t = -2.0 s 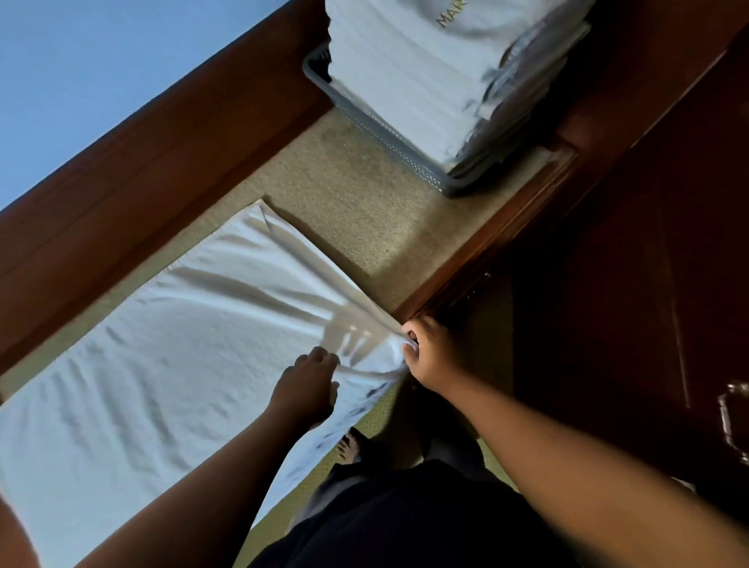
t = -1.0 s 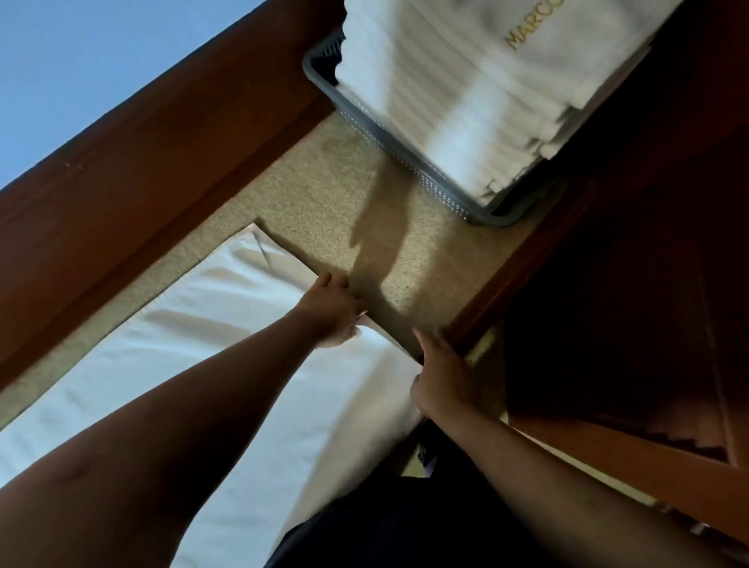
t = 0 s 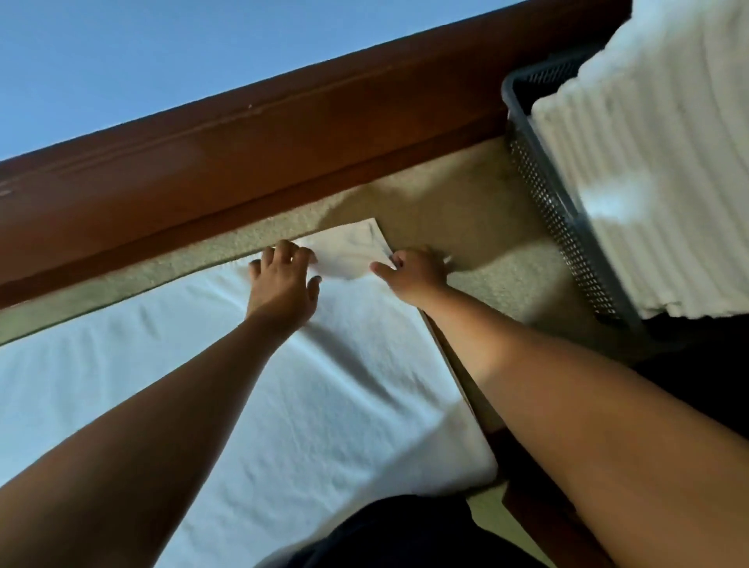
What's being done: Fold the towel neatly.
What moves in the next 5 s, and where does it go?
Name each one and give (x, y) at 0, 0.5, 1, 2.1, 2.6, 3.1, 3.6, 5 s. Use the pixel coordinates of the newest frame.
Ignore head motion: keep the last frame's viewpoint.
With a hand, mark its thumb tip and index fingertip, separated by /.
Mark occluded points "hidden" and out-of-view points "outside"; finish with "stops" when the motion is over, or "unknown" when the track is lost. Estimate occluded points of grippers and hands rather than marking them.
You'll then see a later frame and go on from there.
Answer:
white hotel towel with gold lettering: (252, 404) (208, 413) (212, 460) (228, 466) (177, 462) (100, 489) (267, 474) (325, 466)
left hand: (314, 282)/(308, 262) (317, 356)/(314, 330) (386, 497)/(382, 442) outside outside outside outside outside
right hand: (371, 264)/(400, 278) (375, 255)/(390, 242) (463, 439)/(478, 435) (337, 526)/(322, 489) outside outside (287, 464)/(267, 468) outside/(403, 556)

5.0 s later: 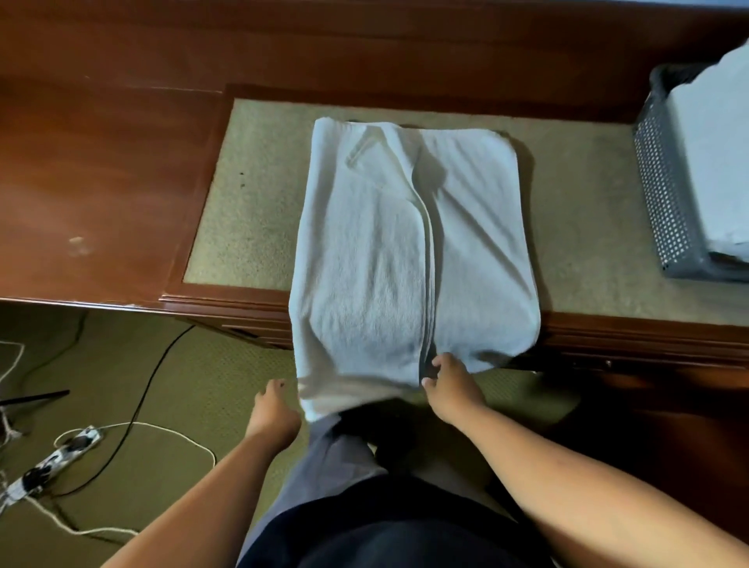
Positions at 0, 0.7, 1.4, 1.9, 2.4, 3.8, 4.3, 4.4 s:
white hotel towel with gold lettering: (412, 263) (410, 229) (397, 209) (398, 220) (410, 230) (371, 248) (371, 235) (370, 235)
left hand: (294, 413)/(282, 385) (336, 278)/(331, 251) (362, 161)/(339, 122) (367, 210)/(362, 176) (389, 302)/(387, 262) (364, 378)/(358, 380) (362, 314)/(346, 296) (372, 303)/(348, 275)
right hand: (424, 376)/(433, 363) (388, 257)/(399, 222) (404, 135)/(435, 115) (451, 187)/(465, 173) (511, 286)/(527, 300) (429, 392)/(425, 362) (423, 338)/(423, 309) (417, 335)/(416, 305)

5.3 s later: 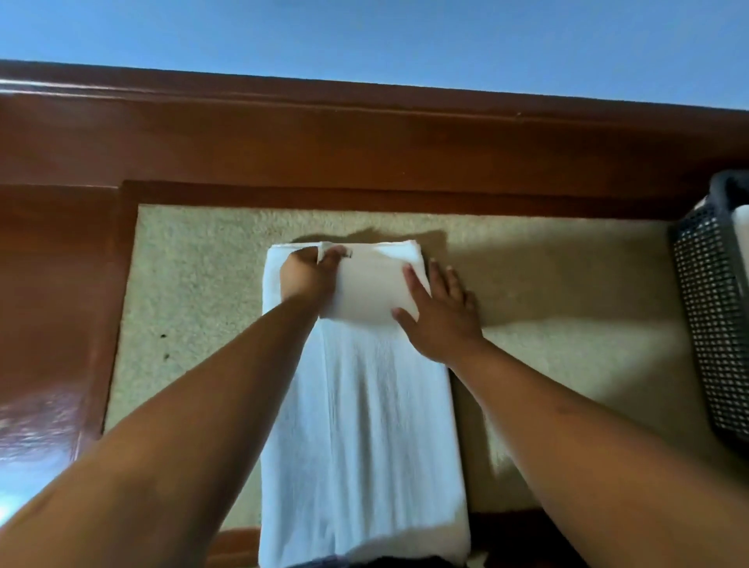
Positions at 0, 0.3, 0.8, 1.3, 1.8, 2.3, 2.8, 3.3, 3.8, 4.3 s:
white hotel towel with gold lettering: (360, 398) (362, 403) (365, 448) (374, 528) outside outside outside outside (342, 542) (363, 386)
left hand: (339, 246)/(338, 265) (321, 275)/(290, 261) (318, 553)/(279, 541) outside outside outside outside outside (367, 435)/(334, 418) (282, 338)/(273, 335)
right hand: (396, 307)/(410, 265) (401, 319)/(432, 279) (428, 530)/(445, 500) outside outside outside outside outside (473, 397)/(484, 374) (421, 304)/(429, 299)

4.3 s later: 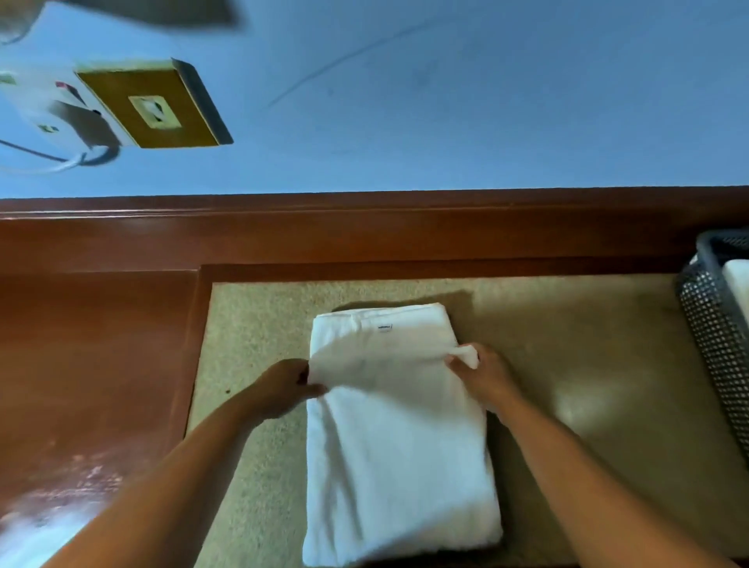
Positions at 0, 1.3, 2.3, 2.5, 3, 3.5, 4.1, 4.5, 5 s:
white hotel towel with gold lettering: (398, 433) (380, 338) (366, 425) stops
left hand: (327, 391)/(319, 389) (269, 417)/(255, 391) (276, 524)/(271, 543) (281, 529)/(273, 532) (290, 530)/(295, 504) (316, 462)/(318, 413) (339, 396)/(318, 347) (346, 389)/(311, 330) (316, 467)/(274, 424)
right hand: (445, 358)/(452, 353) (478, 390)/(496, 346) (427, 528)/(431, 523) (427, 526)/(450, 504) (418, 548)/(413, 505) (402, 461)/(407, 407) (383, 395)/(422, 347) (380, 378)/(427, 329) (399, 463)/(453, 430)

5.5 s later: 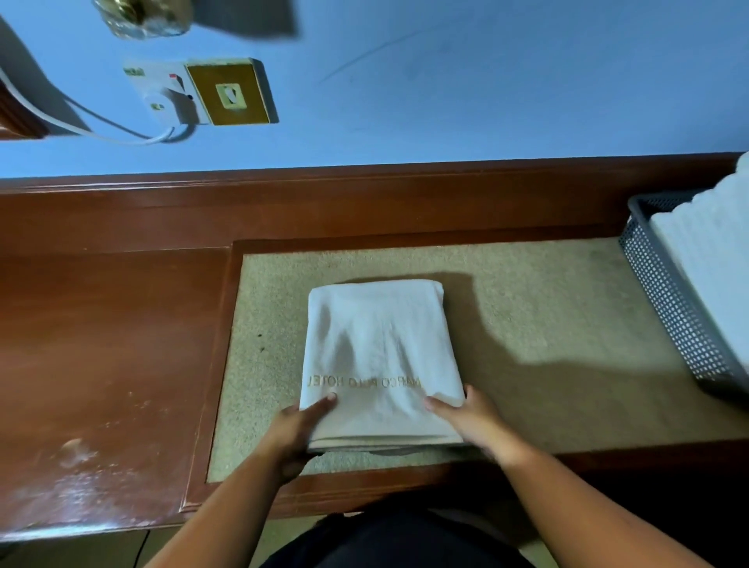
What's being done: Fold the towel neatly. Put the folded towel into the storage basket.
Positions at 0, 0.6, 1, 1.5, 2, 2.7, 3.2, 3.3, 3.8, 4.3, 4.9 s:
white hotel towel with gold lettering: (380, 363) (382, 398) (380, 399) (381, 399) (382, 393) (428, 424) (569, 446) (620, 437) outside outside outside
left hand: (340, 401)/(334, 407) (321, 464)/(303, 467) (328, 424)/(312, 425) (327, 397)/(314, 399) (325, 378)/(326, 378) (363, 405)/(367, 403) (492, 418)/(497, 414) (534, 405)/(537, 399) outside outside outside
right hand: (420, 402)/(441, 393) (443, 459)/(464, 425) (434, 421)/(451, 406) (426, 400)/(439, 393) (430, 378)/(438, 372) (486, 401)/(485, 392) (666, 425)/(661, 418) (731, 416)/(735, 417) outside outside outside

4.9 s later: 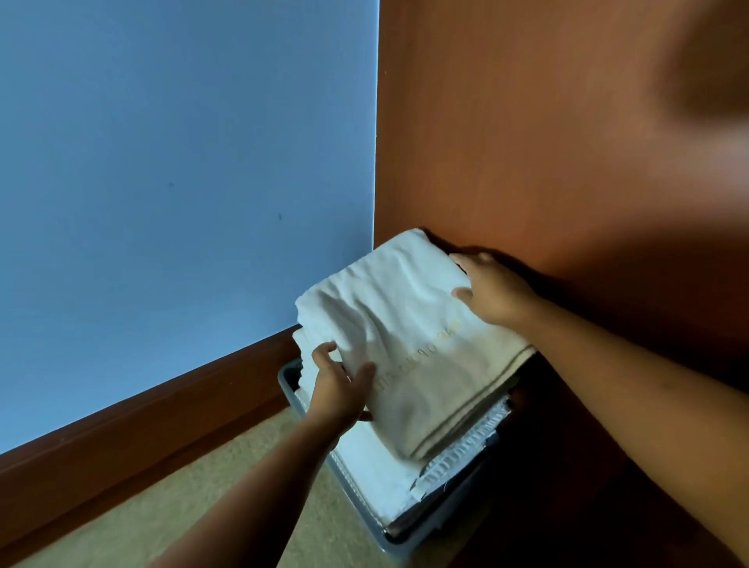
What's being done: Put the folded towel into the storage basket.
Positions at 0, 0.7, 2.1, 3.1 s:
left hand: (373, 360)/(342, 346) (416, 306)/(420, 271) (399, 298)/(394, 272) (321, 309)/(310, 332)
right hand: (456, 290)/(457, 256) (424, 334)/(435, 301) (423, 334)/(450, 315) (465, 338)/(473, 358)

